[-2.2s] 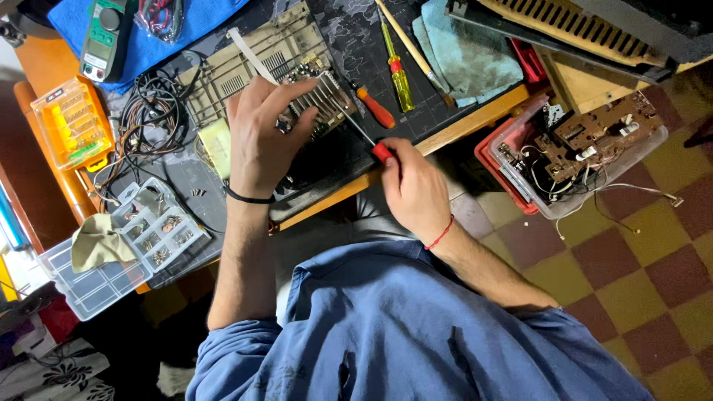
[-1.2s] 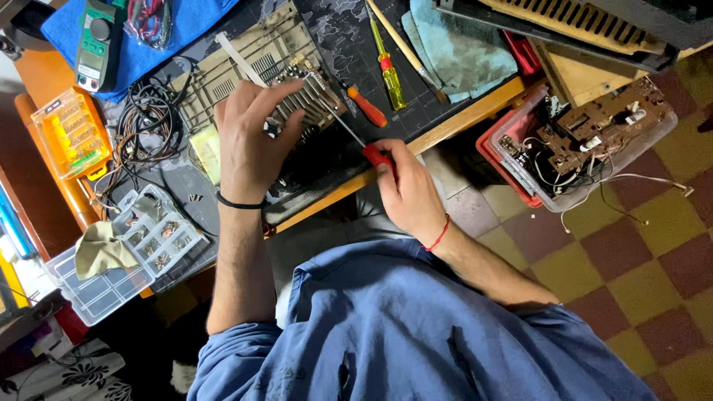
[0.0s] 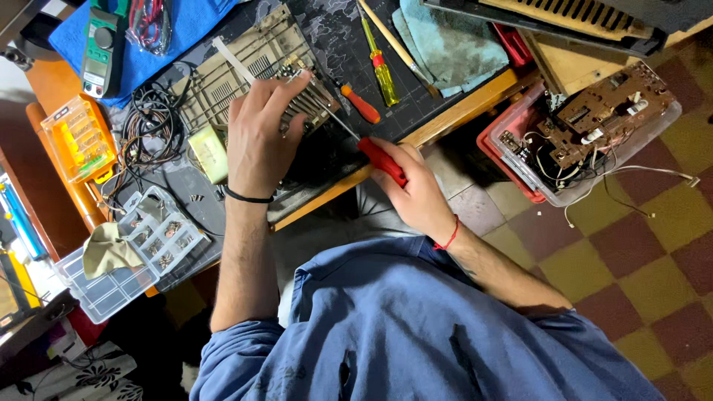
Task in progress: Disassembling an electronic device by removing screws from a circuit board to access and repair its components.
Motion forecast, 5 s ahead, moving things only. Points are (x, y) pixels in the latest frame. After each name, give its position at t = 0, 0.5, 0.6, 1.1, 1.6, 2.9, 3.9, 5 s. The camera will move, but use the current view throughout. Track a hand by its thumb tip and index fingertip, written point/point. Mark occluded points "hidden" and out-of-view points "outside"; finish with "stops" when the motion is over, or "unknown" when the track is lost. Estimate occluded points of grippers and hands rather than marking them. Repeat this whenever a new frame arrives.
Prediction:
right hand: (376, 172)/(370, 141) (399, 145)/(367, 154) (388, 148)/(356, 158) (369, 161)/(362, 161) (381, 160)/(370, 145) (378, 153)/(371, 149) (367, 167)/(368, 143) (376, 162)/(368, 146)

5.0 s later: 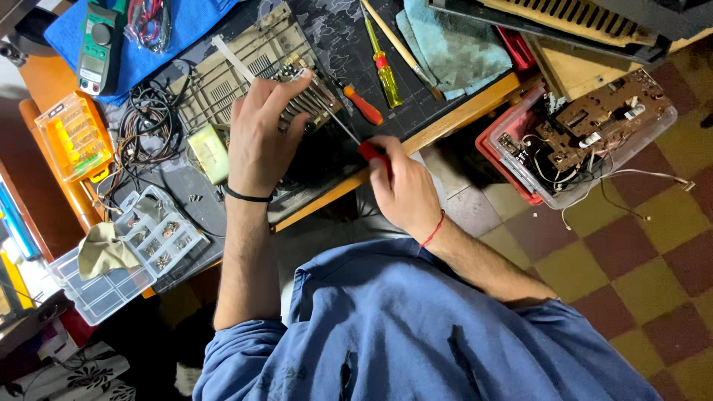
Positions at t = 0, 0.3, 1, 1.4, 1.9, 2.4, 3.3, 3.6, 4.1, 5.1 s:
right hand: (378, 163)/(370, 147) (367, 174)/(371, 138) (386, 157)/(368, 145) (379, 160)/(373, 145) (384, 157)/(368, 149) (382, 157)/(367, 158) (387, 154)/(377, 144) (373, 167)/(380, 139) (385, 159)/(375, 150) (377, 169)/(379, 154)

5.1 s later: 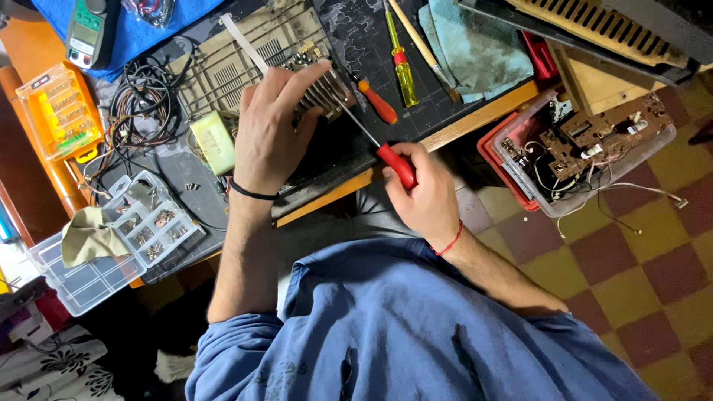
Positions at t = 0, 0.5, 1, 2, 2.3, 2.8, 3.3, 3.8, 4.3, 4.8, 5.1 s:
large red-handled screwdriver: (382, 150) (395, 119) (362, 112) (398, 158) (396, 156) (364, 145) (349, 136) (342, 132) (339, 132) (339, 133) (344, 130)
circuit board with metal heatsink: (306, 99) (302, 97) (298, 104) (303, 102) (298, 100) (283, 95) stops
left hand: (310, 110)/(321, 67) (325, 140)/(283, 56) (318, 152)/(283, 49) (315, 137)/(314, 69) (310, 133)/(293, 66) (313, 125)/(280, 53) stops
right hand: (390, 170)/(392, 155) (403, 138)/(398, 132) (376, 129)/(371, 126) (422, 182)/(440, 172) (412, 188)/(436, 169) (374, 183)/(395, 161) (358, 172)/(372, 154) (347, 163)/(364, 145) (343, 173)/(354, 168) (337, 178)/(343, 175) (366, 161)/(359, 173)

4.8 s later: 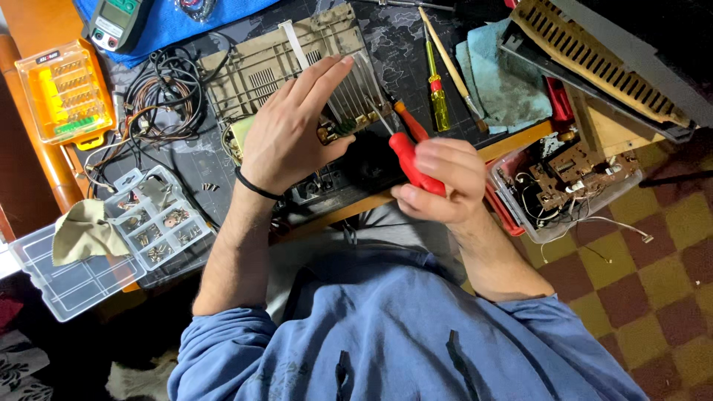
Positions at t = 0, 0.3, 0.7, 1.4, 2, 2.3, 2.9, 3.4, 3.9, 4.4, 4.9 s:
large red-handled screwdriver: (404, 148) (404, 146) (408, 147) (418, 156) (475, 135) (475, 122) (460, 116) (430, 100) (410, 123) (411, 122) (426, 101)
circuit board with metal heatsink: (336, 100) (335, 101) (337, 100) (336, 99) (342, 111) (345, 114) (341, 116) stops
small metal screw: hidden hidden hidden hidden (379, 111) (378, 116) (368, 124) (369, 132) (370, 141) (376, 135) (392, 110)
left hand: (355, 137)/(348, 61) (354, 137)/(347, 62) (353, 138)/(348, 62) (348, 139)/(347, 61) (358, 159)/(349, 66) (355, 163)/(361, 80) (377, 138)/(370, 115) (348, 123)/(349, 121) (364, 141)/(362, 141) (366, 144)/(359, 129) (345, 161)/(317, 71)
right hand: (393, 191)/(406, 189) (416, 177)/(421, 189) (412, 184)/(438, 185) (419, 183)/(444, 168) (506, 160)/(537, 128) (514, 136)/(531, 108) (507, 122)/(507, 96) (454, 124)/(460, 109) (384, 147)/(383, 130) (378, 136)/(380, 130) (398, 107)/(396, 108)

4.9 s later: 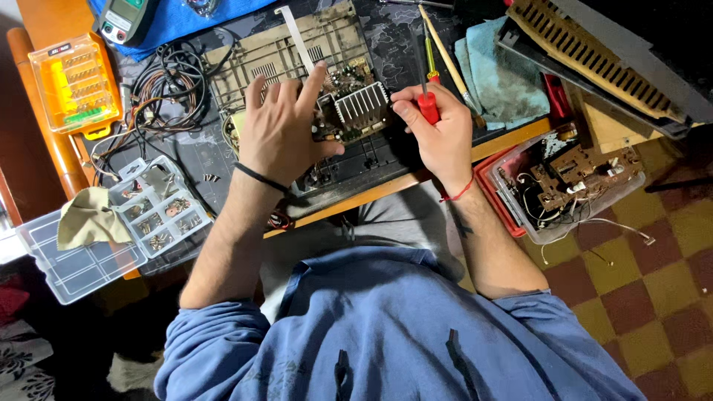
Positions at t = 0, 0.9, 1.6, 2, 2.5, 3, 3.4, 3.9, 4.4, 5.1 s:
large red-handled screwdriver: (424, 95) (421, 92) (414, 91) (415, 100) (421, 117) (421, 108) (444, 105) (441, 148) (428, 149) (433, 113)
circuit board with metal heatsink: (339, 107) (336, 112) (335, 110) (340, 119) (345, 126) (347, 118) (349, 119) stops
left hand: (345, 154)/(318, 64) (323, 156)/(334, 65) (350, 142)/(336, 66) (374, 174)/(345, 79) (368, 183)/(350, 90) (371, 174)/(351, 91) (368, 172)/(351, 92) (381, 179)/(355, 93) (376, 182)/(352, 93) (406, 138)/(414, 132)
right hand: (397, 100)/(394, 101) (392, 107)/(391, 107) (388, 104)/(387, 100) (387, 111)/(392, 112) (402, 117)/(398, 110) (397, 115)/(398, 115) (417, 115)/(419, 111) (422, 161)/(422, 148) (421, 158)/(423, 146) (407, 138)/(410, 137)

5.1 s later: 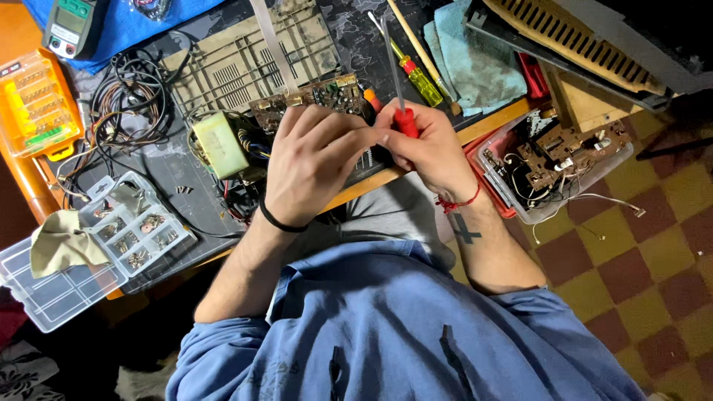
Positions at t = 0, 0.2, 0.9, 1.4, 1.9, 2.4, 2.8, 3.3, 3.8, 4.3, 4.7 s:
large red-handled screwdriver: (402, 110) (399, 102) (382, 103) (371, 105) (371, 105) (381, 101) (398, 92) stops
left hand: (373, 140)/(382, 133) (354, 126)/(357, 131) (321, 118)/(339, 118) (338, 122)/(339, 128) (357, 119)/(361, 111) (348, 191)/(324, 87) (341, 186)/(314, 84) (340, 181)/(314, 88) (316, 168)/(313, 81) (354, 189)/(322, 88) (371, 155)/(333, 72)
right hand: (380, 136)/(382, 136) (399, 109)/(376, 110) (382, 110)/(386, 94) (363, 113)/(365, 100) (386, 102)/(377, 83) (388, 127)/(384, 122) (399, 115)/(398, 110) (397, 103)/(397, 96) (399, 101)/(396, 100) (367, 117)/(372, 116) (376, 121)/(378, 117)

